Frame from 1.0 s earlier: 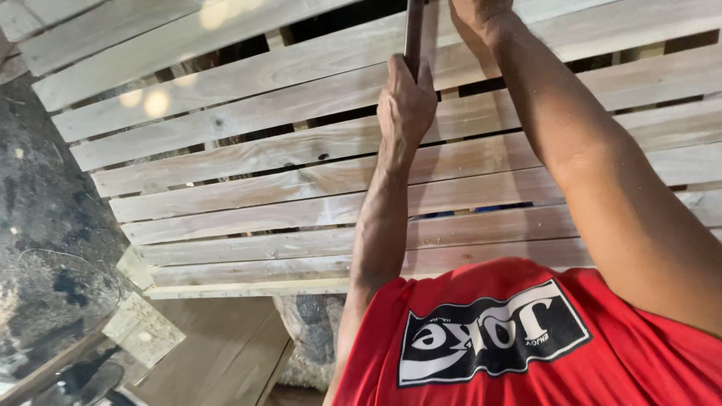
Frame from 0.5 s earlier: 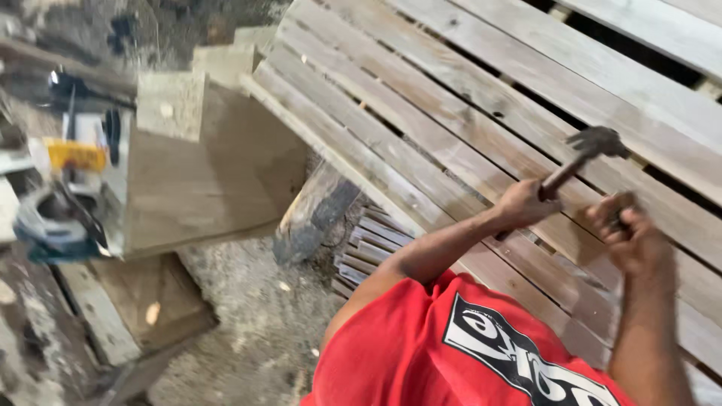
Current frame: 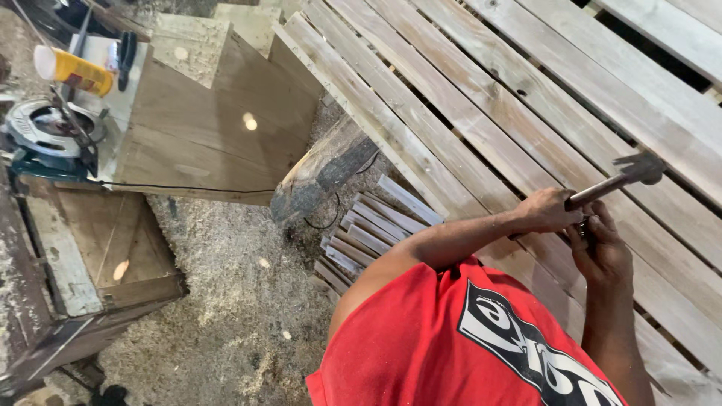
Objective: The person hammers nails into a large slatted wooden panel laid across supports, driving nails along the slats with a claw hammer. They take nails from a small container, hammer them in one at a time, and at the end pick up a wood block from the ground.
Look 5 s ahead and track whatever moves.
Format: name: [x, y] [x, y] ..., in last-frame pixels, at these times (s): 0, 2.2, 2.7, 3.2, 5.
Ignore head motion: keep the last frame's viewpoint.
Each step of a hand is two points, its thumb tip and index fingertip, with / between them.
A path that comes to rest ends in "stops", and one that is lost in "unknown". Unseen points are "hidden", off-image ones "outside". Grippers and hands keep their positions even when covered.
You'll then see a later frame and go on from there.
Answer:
claw hammer: [604, 188] [662, 125] [600, 158] [559, 182] [554, 178]
handful of nails: [585, 226] hidden hidden [604, 238] hidden
left hand: [593, 214]/[587, 208] [661, 142]/[632, 141] [596, 176]/[572, 173] [560, 200]/[533, 199] [555, 197]/[526, 196]

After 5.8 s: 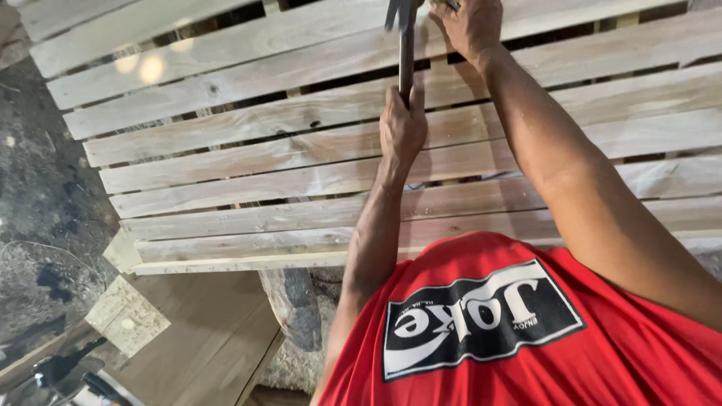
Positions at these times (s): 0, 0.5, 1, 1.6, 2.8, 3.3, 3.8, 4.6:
claw hammer: [406, 51] [407, 144] [406, 144] [407, 147] [405, 136] [428, 66] [410, 102] [407, 160]
handful of nails: hidden [483, 107] [484, 118] [483, 73] hidden hidden hidden [489, 149]
left hand: [424, 71]/[410, 84] [420, 162]/[407, 171] [422, 163]/[409, 174] [422, 166]/[411, 177] [418, 162]/[409, 174] [439, 94]/[420, 108] [417, 137]/[407, 139] [424, 176]/[408, 184]

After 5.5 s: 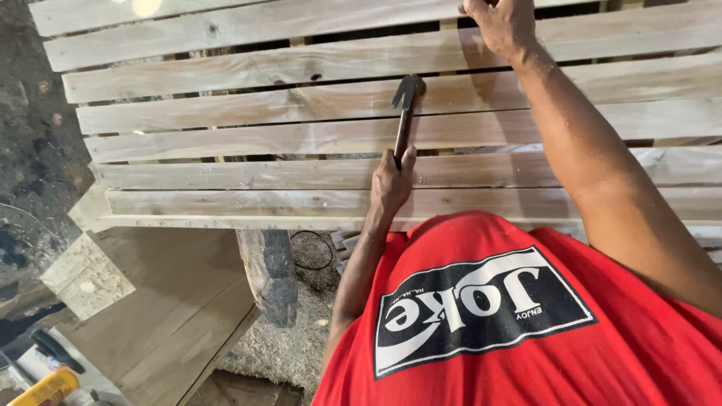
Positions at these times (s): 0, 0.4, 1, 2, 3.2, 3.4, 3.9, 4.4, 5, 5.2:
claw hammer: [404, 123] [403, 124] [436, 44] [405, 130] [406, 132] [405, 131] [407, 130] [436, 77] [420, 95] [409, 136]
handful of nails: hidden hidden hidden [502, 91] [482, 99] [484, 66] [468, 26] [471, 30] [476, 35] [499, 98]
left hand: [416, 143]/[402, 155] [412, 145]/[402, 159] [439, 74]/[421, 84] [419, 150]/[405, 159] [418, 154]/[404, 167] [417, 153]/[403, 167] [415, 156]/[403, 173] [440, 107]/[422, 116] [427, 124]/[414, 134] [418, 156]/[406, 165]

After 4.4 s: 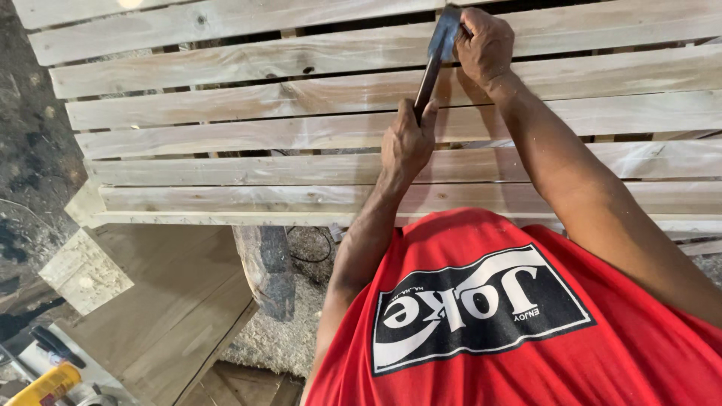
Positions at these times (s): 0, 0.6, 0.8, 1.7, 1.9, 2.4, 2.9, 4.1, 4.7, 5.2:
claw hammer: [432, 69] [415, 87] [404, 129] [405, 131] [403, 131] [401, 122] [394, 112] [442, 93] [422, 104] [405, 143]
handful of nails: [469, 20] [473, 25] [496, 91] [483, 90] [478, 109] [463, 140] [449, 150] hidden [473, 44] [497, 117]
left hand: [435, 100]/[417, 109] [422, 118]/[409, 127] [414, 150]/[402, 158] [417, 159]/[403, 170] [419, 161]/[405, 164] [433, 163]/[416, 162] [422, 153]/[409, 148] [440, 130]/[424, 130] [429, 136]/[415, 143] [420, 165]/[402, 168]
right hand: [445, 16]/[447, 10] [453, 17]/[461, 4] [488, 71]/[483, 59] [486, 72]/[479, 61] [471, 90]/[467, 82] [447, 123]/[456, 128] [433, 163]/[433, 155] [460, 39]/[458, 38] [454, 39]/[458, 28] [493, 115]/[489, 103]

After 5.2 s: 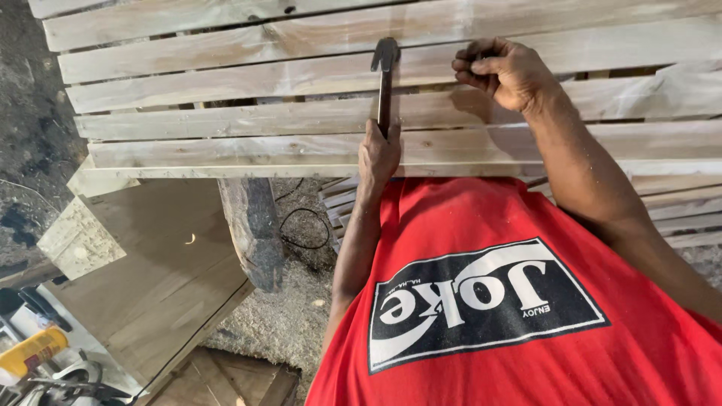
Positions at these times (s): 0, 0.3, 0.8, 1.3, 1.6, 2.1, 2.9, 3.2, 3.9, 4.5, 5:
claw hammer: [385, 90] [383, 88] [381, 88] [381, 90] [380, 91] [406, 59] [381, 81] [379, 106] [378, 107] [379, 109] [386, 96]
handful of nails: [478, 63] [481, 88] [472, 92] [466, 6] [452, 6] hidden hidden [494, 74] [469, 64] [456, 28] [449, 38]
left hand: [399, 113]/[382, 120] [399, 110]/[385, 119] [391, 119]/[379, 133] [391, 121]/[381, 137] [390, 123]/[380, 138] [407, 98]/[394, 104] [390, 117]/[379, 126] [389, 134]/[379, 146] [391, 135]/[378, 149] [388, 139]/[380, 151] [395, 131]/[383, 141]
right hand: [474, 61]/[470, 48] [476, 81]/[471, 66] [471, 82]/[470, 74] [440, 4]/outside [429, 4]/outside [425, 6]/[437, 0] [457, 7]/[457, 5] [491, 59]/[486, 50] [465, 51]/[471, 46] [429, 27]/[437, 22] [427, 35]/[437, 31]

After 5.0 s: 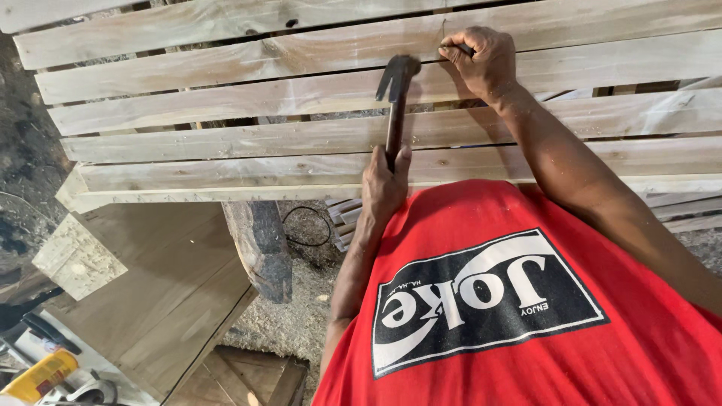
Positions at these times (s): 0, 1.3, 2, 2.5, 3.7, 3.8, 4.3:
claw hammer: [396, 113] [429, 91] [408, 101] [395, 112] [431, 107] [428, 104] [407, 126]
handful of nails: [463, 50] [454, 129] [447, 130] [451, 133] hidden hidden hidden
left hand: [407, 150]/[394, 158] [460, 132]/[429, 117] [436, 149]/[417, 143] [423, 155]/[406, 154] [431, 145]/[414, 147] [434, 146]/[416, 146] [416, 159]/[401, 161]
right hand: [438, 47]/[449, 42] [444, 117]/[434, 98] [444, 119]/[431, 115] [437, 133]/[438, 122] [455, 53]/[462, 61] [449, 60]/[449, 61] [471, 60]/[472, 32]

